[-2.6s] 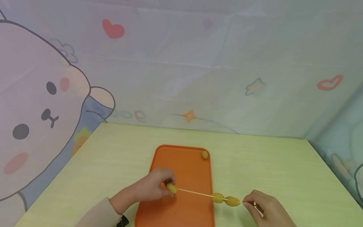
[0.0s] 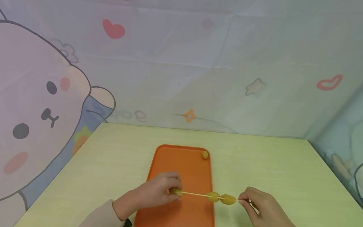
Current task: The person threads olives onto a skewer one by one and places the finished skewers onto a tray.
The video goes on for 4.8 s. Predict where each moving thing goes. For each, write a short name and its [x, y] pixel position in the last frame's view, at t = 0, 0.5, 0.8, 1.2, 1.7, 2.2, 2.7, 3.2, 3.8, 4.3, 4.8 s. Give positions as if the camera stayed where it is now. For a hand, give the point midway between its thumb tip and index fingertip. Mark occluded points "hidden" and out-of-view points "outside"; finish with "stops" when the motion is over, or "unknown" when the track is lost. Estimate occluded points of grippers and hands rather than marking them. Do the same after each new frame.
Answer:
wooden skewer with olives: [209, 196] [208, 195] [206, 194] [204, 193] [202, 191] [200, 192] [199, 192] [199, 193] [201, 194] [207, 190] [214, 193]
yellow-green olive: [176, 192] [178, 191] [179, 191] [180, 191] [182, 190] [183, 190] [185, 191] [187, 191] [190, 192] [198, 188] [204, 191]
left hand: [180, 193] [182, 192] [182, 192] [183, 192] [184, 192] [186, 192] [188, 192] [190, 193] [192, 193] [200, 184] [201, 160]
right hand: [233, 197] [232, 196] [230, 195] [228, 194] [226, 192] [224, 192] [222, 192] [222, 194] [224, 195] [232, 193] [239, 197]

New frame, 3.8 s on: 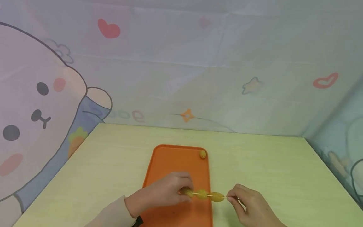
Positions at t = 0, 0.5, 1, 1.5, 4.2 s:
wooden skewer with olives: [199, 194] [205, 190] [211, 193] [215, 195] [222, 187]
yellow-green olive: [187, 192] [195, 188] [201, 191] [204, 193] [212, 185]
left hand: [190, 193] [198, 183] [199, 160] [203, 148] unknown
right hand: [222, 194] [229, 193] [237, 196] [241, 197] [248, 191]

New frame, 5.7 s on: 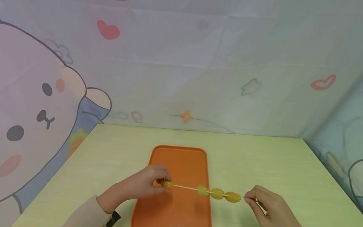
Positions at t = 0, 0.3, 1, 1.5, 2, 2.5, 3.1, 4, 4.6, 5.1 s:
wooden skewer with olives: [212, 193] [210, 196] [209, 196] [209, 196] [207, 196] [206, 196] [203, 195] [200, 194] [196, 183] [196, 175]
yellow-green olive: [202, 190] [201, 194] [200, 194] [199, 195] [197, 195] [196, 195] [193, 194] [190, 193] [188, 183] [188, 173]
yellow-green olive: [166, 184] [167, 188] [170, 190] [172, 191] [175, 191] [176, 192] [176, 192] [176, 191] [175, 181] [177, 170]
left hand: [170, 184] [170, 188] [173, 189] [176, 191] [178, 192] [179, 193] [179, 192] [180, 191] [172, 175] [154, 175]
right hand: [239, 196] [238, 198] [236, 198] [235, 198] [233, 198] [232, 198] [230, 197] [225, 194] [221, 185] [217, 178]

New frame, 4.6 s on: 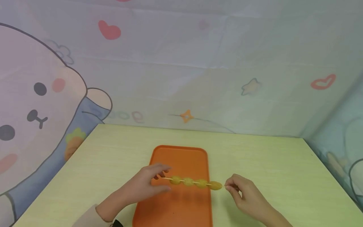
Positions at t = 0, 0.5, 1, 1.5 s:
wooden skewer with olives: [196, 183] [196, 174] stops
yellow-green olive: [188, 182] [189, 172] stops
yellow-green olive: [176, 180] [177, 170] stops
left hand: [172, 175] [154, 175] [148, 189] [145, 197]
right hand: [221, 184] [218, 178] [216, 175] [214, 176]

